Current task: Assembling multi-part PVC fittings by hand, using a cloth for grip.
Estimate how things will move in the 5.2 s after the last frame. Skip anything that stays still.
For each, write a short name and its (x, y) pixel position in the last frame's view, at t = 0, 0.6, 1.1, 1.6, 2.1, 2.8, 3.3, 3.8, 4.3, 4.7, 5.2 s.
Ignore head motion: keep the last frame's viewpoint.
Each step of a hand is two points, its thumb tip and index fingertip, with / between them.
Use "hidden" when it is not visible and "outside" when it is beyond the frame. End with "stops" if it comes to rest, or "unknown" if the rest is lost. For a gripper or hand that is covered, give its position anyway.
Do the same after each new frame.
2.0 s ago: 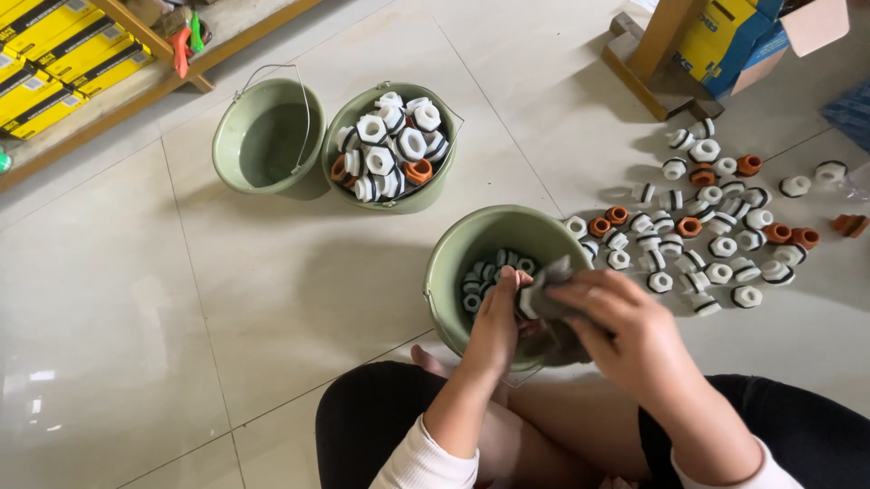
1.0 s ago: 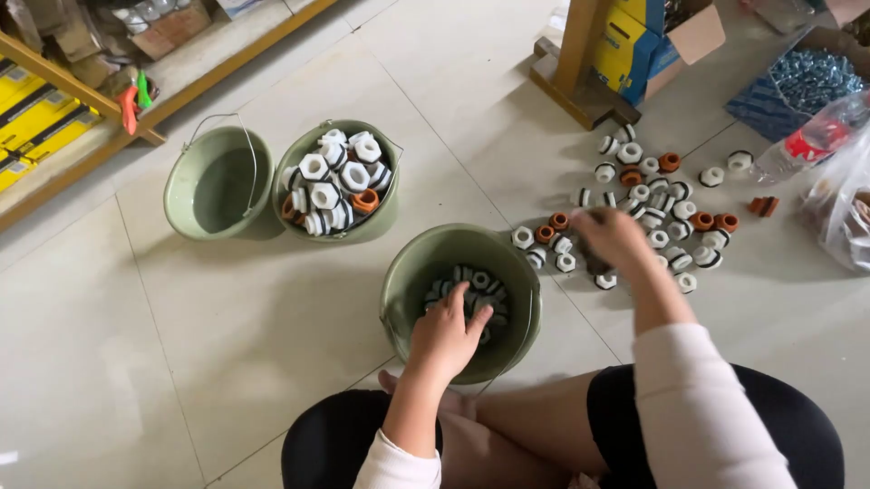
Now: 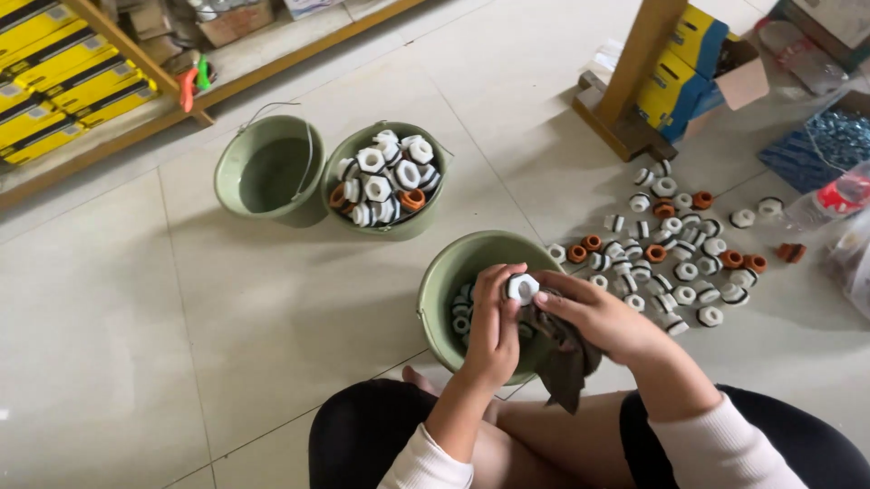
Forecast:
grey-brown cloth: (565, 356) (541, 312) (554, 367) (540, 324) (574, 358) (545, 362) (534, 350) (537, 333) (528, 320) (551, 334) (581, 262)
white PVC fitting with black gasket: (522, 289) (515, 314) (532, 321) (546, 334) (561, 347) (550, 330) (513, 302) (502, 295) (523, 302) (540, 307) hidden
left hand: (506, 298)/(519, 265) (493, 291)/(519, 302) (516, 309)/(526, 300) (516, 296)/(512, 308) (560, 327)/(540, 341) (534, 314)/(538, 316) (491, 282)/(499, 285) (478, 285)/(504, 280) (508, 295)/(515, 303) (541, 318)/(534, 297) (541, 336)/(526, 313)
right hand: (537, 292)/(533, 274) (539, 319)/(527, 312) (536, 317)/(528, 316) (537, 313)/(544, 311) (551, 282)/(553, 291) (549, 285)/(540, 284) (521, 307)/(530, 294) (548, 306)/(542, 288) (524, 319)/(525, 302) (561, 274)/(548, 274) (576, 253)/(573, 235)

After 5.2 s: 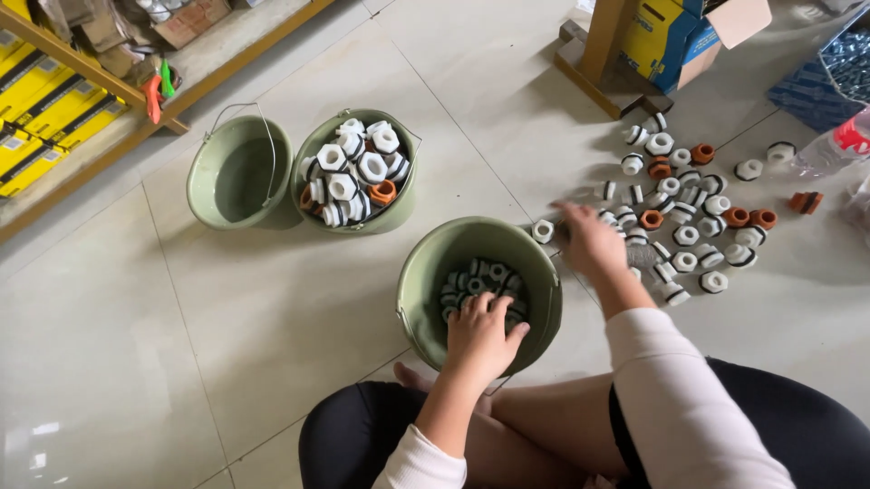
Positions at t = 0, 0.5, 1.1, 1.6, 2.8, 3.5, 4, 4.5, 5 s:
grey-brown cloth: (565, 242) (550, 229) (499, 305) (492, 319) (515, 325) (569, 363) (530, 314) (546, 364) (533, 326)
white PVC fitting with black gasket: hidden hidden (463, 291) (465, 312) hidden (527, 329) (496, 310) (500, 310) (504, 309)
left hand: (522, 329)/(507, 304) (509, 303)/(501, 290) (440, 294)/(470, 268) (445, 294)/(476, 304) (476, 321)/(482, 309) (517, 352)/(517, 324) (502, 322)/(488, 287) (512, 338)/(509, 311) (512, 330)/(491, 284)
right hand: (559, 233)/(555, 214) (530, 237)/(536, 205) (496, 313)/(476, 260) (502, 320)/(476, 314) (512, 316)/(514, 308) (523, 297)/(518, 311) (538, 287)/(524, 279) (518, 274)/(513, 290) (549, 314)/(537, 290)

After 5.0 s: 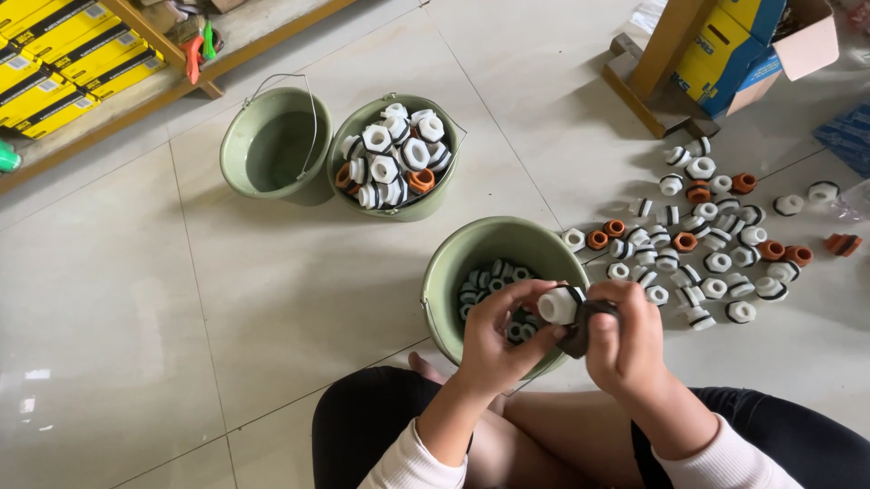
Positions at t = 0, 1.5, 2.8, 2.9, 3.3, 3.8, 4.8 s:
grey-brown cloth: (587, 326) (566, 321) (576, 360) (577, 340) (562, 328) (655, 238) (601, 271)
white PVC fitting with black gasket: (560, 306) (530, 311) (546, 323) (534, 320) (526, 309) (538, 305) hidden
left hand: (568, 327)/(552, 278) (520, 315)/(526, 256) (531, 331)/(543, 300) (503, 317)/(530, 298) (503, 294)/(525, 293) (551, 301)/(533, 291) (537, 317)/(523, 302)
right hand: (609, 315)/(592, 291) (553, 310)/(564, 282) (556, 289)/(562, 270) (564, 293)/(567, 275) (551, 330)/(546, 314) (651, 201)/(652, 205) (589, 266)/(596, 239)

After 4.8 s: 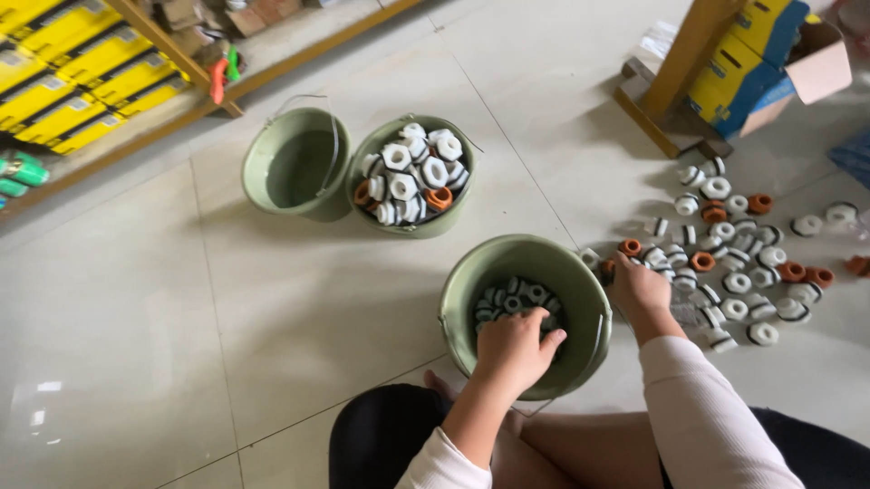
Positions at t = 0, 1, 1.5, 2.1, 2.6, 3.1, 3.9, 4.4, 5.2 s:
grey-brown cloth: (618, 288) (580, 330) (604, 397) (573, 336) (612, 381) (603, 370) (595, 307) (573, 323) (578, 395)
orange PVC fitting with black gasket: (608, 266) (545, 331) (561, 329) (546, 315) (569, 333) (571, 312) (565, 313) (551, 316) (552, 307)
left hand: (558, 332)/(543, 317) (521, 314)/(545, 317) (550, 346)/(549, 307) (539, 326)/(541, 309) (572, 341)/(567, 324) (587, 333)/(578, 306) (572, 328)/(562, 305) (529, 307)/(553, 304) (551, 324)/(549, 296)
right hand: (606, 283)/(613, 256) (572, 339)/(570, 333) (586, 318)/(584, 317) (564, 335)/(569, 308) (575, 300)/(571, 298) (575, 290)/(572, 306) (583, 303)/(587, 291) (563, 332)/(555, 291) (561, 305)/(553, 315)

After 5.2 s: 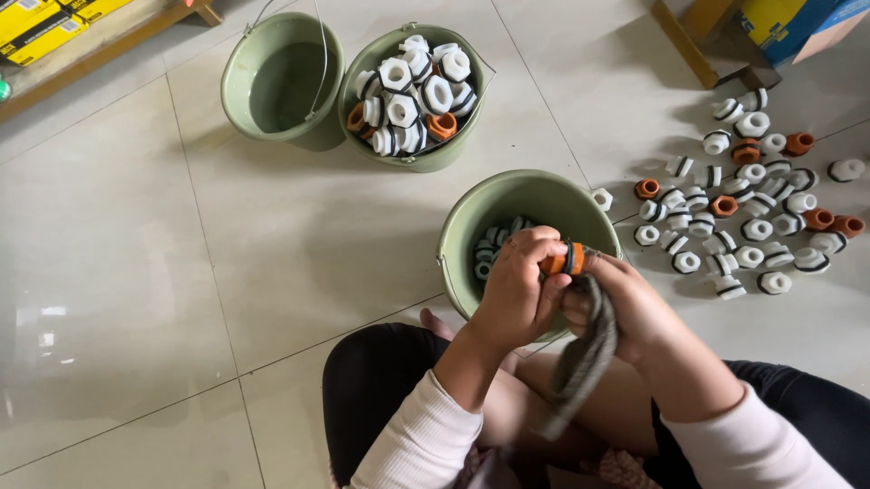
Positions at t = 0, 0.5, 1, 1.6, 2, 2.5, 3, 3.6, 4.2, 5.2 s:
grey-brown cloth: (585, 350) (608, 258) (595, 272) (698, 227) (660, 228) (603, 229) (577, 303) (574, 339) (569, 323) (588, 302)
orange PVC fitting with black gasket: (564, 258) (573, 242) (573, 249) (563, 269) (540, 227) stops
white PVC fitting with black gasket: (601, 200) (601, 200) (601, 200) (601, 200) (604, 199) (570, 215) (552, 290) (539, 293) (552, 288) (556, 291)
left hand: (564, 278)/(564, 247) (576, 260)/(567, 222) (583, 266)/(582, 225) (568, 280)/(566, 254) (561, 255)/(552, 218) (522, 233)/(533, 198) (531, 263)/(571, 277) (513, 295)/(528, 264) (543, 303)/(546, 267) (532, 252)/(566, 268)
right hand: (574, 257)/(564, 266) (591, 255)/(587, 213) (601, 250)/(596, 235) (669, 181)/(674, 192) (606, 222)/(608, 188) (586, 248)/(565, 175) (582, 304)/(586, 279) (581, 276)/(579, 277) (575, 278)/(570, 275) (584, 303)/(596, 271)

